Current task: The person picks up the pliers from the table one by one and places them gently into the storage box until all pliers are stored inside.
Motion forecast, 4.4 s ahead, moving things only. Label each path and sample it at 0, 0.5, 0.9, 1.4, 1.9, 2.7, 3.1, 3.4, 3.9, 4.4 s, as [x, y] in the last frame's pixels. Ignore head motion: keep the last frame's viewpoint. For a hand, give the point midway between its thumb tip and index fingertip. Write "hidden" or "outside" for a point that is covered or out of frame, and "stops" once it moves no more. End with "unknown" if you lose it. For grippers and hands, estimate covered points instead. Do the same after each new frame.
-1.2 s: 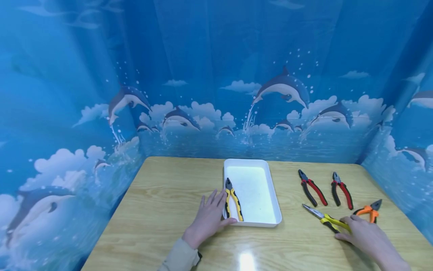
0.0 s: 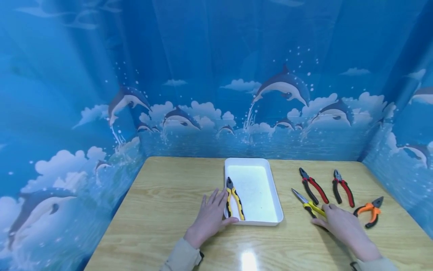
yellow needle-nose pliers: [309, 205] [305, 202] [301, 200] [296, 195] [293, 194] [295, 188] [295, 182] [292, 178] [285, 177] [273, 178]
right hand: [318, 217] [311, 215] [306, 211] [300, 208] [296, 203] [298, 191] [297, 188] [295, 186] [288, 185] [276, 185]

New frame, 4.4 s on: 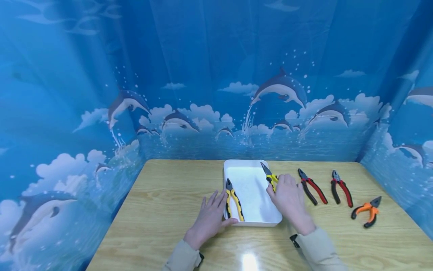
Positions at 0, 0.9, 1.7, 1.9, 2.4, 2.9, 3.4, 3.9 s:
yellow needle-nose pliers: [272, 178] [261, 185] [255, 196] [255, 196] [254, 197] [254, 198] [251, 197] [245, 198]
right hand: [275, 186] [263, 191] [256, 200] [257, 203] [256, 205] [256, 206] [252, 207] [247, 209]

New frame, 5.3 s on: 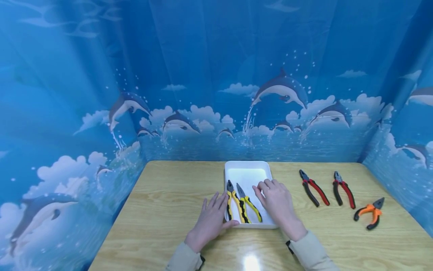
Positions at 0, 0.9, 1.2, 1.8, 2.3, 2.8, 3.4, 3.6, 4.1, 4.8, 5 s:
red and black pliers, dark jaws: [308, 181] [308, 181] [308, 181] [308, 182] [308, 182] [307, 182] [306, 183] [306, 183] [304, 186] [301, 188] [300, 189]
right hand: [256, 190] [286, 178] [300, 175] [310, 183] [312, 191] [312, 190] [311, 191] [310, 192] [309, 193] [304, 196] [303, 197]

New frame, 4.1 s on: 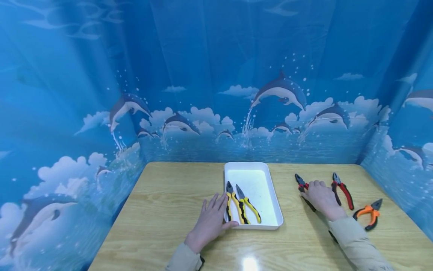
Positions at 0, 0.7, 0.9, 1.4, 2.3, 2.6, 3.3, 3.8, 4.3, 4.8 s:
red and black pliers, dark jaws: [303, 187] [300, 189] [299, 190] [297, 192] [291, 197] stops
right hand: [308, 194] [303, 197] [302, 198] [300, 199] [294, 205] [293, 206] [293, 207] [294, 209] [293, 209] [293, 204]

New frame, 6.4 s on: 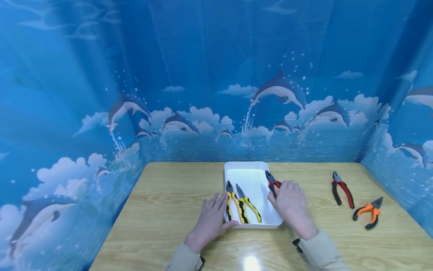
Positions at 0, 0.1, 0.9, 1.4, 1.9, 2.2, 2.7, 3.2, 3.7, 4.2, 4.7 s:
red and black pliers, dark jaws: [274, 184] [273, 184] [260, 195] [260, 199] [258, 198] stops
right hand: [277, 193] [276, 194] [264, 203] [263, 206] [261, 208] [260, 208] [259, 208] [261, 193] [264, 187] [278, 181] [299, 175]

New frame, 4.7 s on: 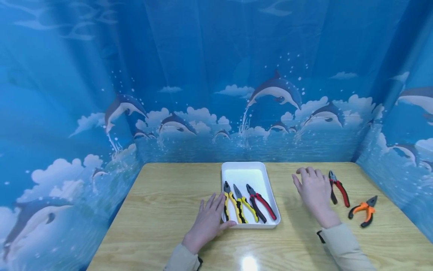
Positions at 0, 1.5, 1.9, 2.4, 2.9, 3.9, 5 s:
red and black pliers, silver jaws: [334, 181] [333, 181] [333, 181] [333, 181] [331, 182] [328, 183] [323, 185]
right hand: [296, 175] [337, 187] [336, 191] [335, 192] [332, 192] [329, 193] [324, 196]

